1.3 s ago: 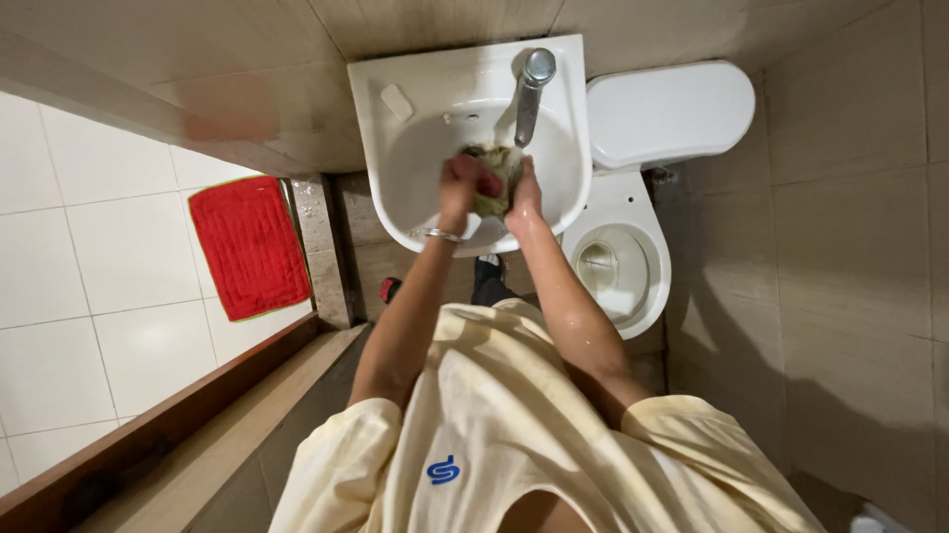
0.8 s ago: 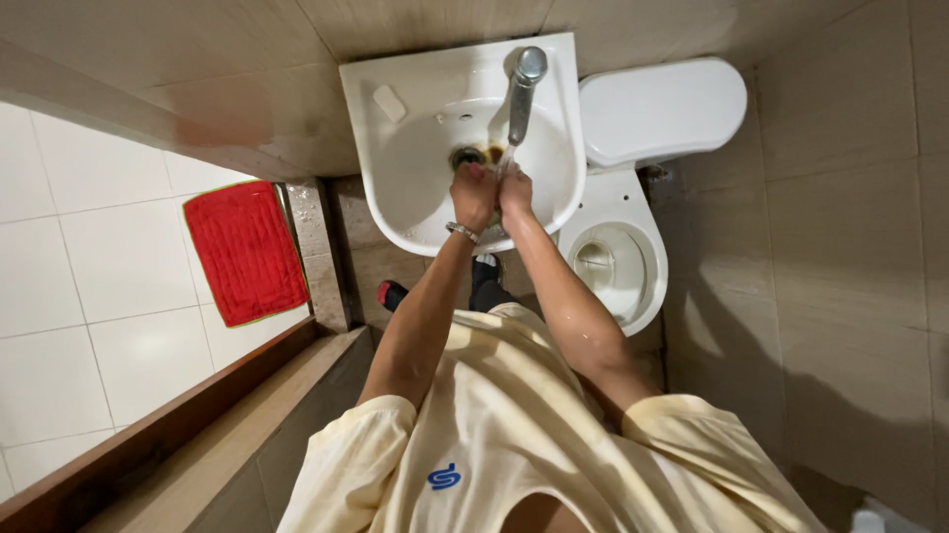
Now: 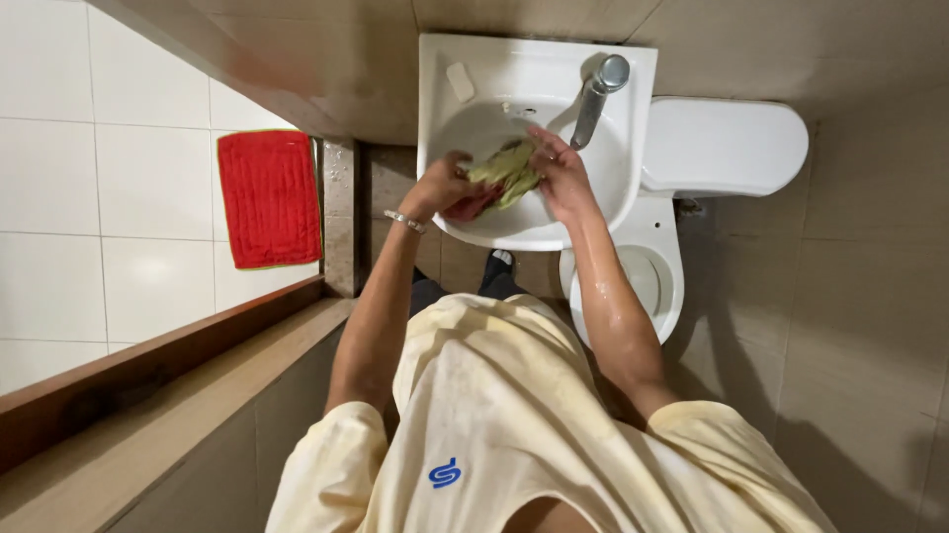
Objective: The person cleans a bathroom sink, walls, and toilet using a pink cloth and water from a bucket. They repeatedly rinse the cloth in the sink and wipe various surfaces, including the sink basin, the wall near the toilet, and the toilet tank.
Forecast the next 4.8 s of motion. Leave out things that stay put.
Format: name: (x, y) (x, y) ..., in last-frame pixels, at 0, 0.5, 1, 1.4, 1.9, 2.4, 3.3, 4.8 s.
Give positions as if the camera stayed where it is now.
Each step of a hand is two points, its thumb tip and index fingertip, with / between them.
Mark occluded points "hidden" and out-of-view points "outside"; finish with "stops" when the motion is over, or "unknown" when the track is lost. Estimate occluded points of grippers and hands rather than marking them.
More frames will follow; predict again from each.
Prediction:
pink and yellow-green cloth: (495, 178) (502, 165) (509, 142) (502, 183) (500, 195) (488, 174) (482, 141) (501, 148)
left hand: (490, 190)/(464, 160) (460, 163)/(459, 143) (493, 124)/(504, 116) (447, 195)/(454, 185) (477, 169)/(478, 144) (487, 211)/(489, 184) (454, 152)/(464, 120) (491, 138)/(497, 129)
right hand: (529, 158)/(527, 128) (548, 179)/(565, 128) (527, 150)/(524, 139) (545, 212)/(542, 189) (522, 192)/(535, 181) (512, 194)/(513, 183) (471, 182)/(470, 161) (519, 141)/(515, 143)

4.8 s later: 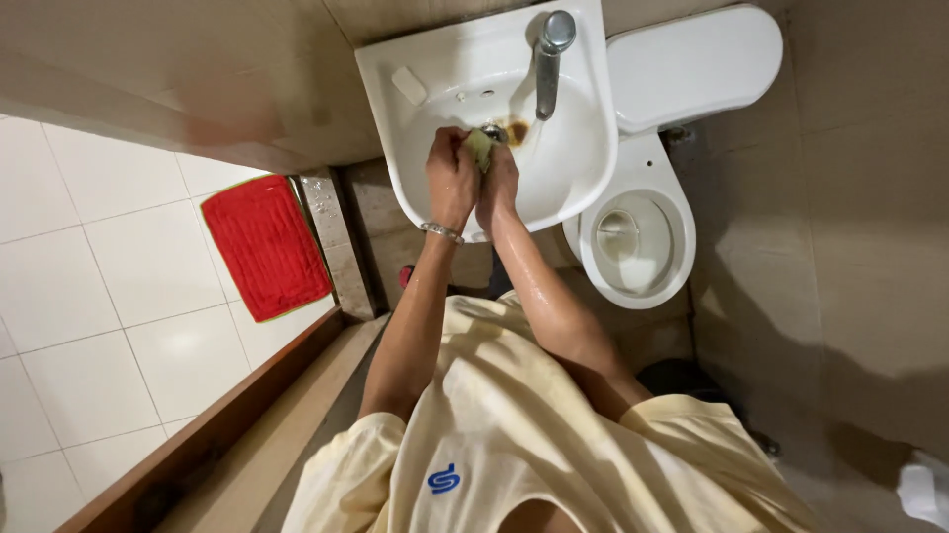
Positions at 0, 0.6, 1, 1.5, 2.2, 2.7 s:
pink and yellow-green cloth: (477, 150) (478, 165) (466, 169) (478, 147) (476, 88) (402, 84)
chrome faucet handle: (558, 30) (558, 30) (558, 30) (532, 37) (540, 42) (540, 42)
left hand: (464, 145)/(467, 134) (460, 149)/(469, 170) (444, 152)/(459, 172) (486, 164)/(478, 140) (460, 95)/(458, 63) (376, 52)/(402, 61)
right hand: (493, 136)/(489, 138) (493, 142)/(487, 149) (464, 164)/(489, 150) (539, 57)/(532, 12) (514, 128)/(549, 95) (432, 67)/(420, 54)

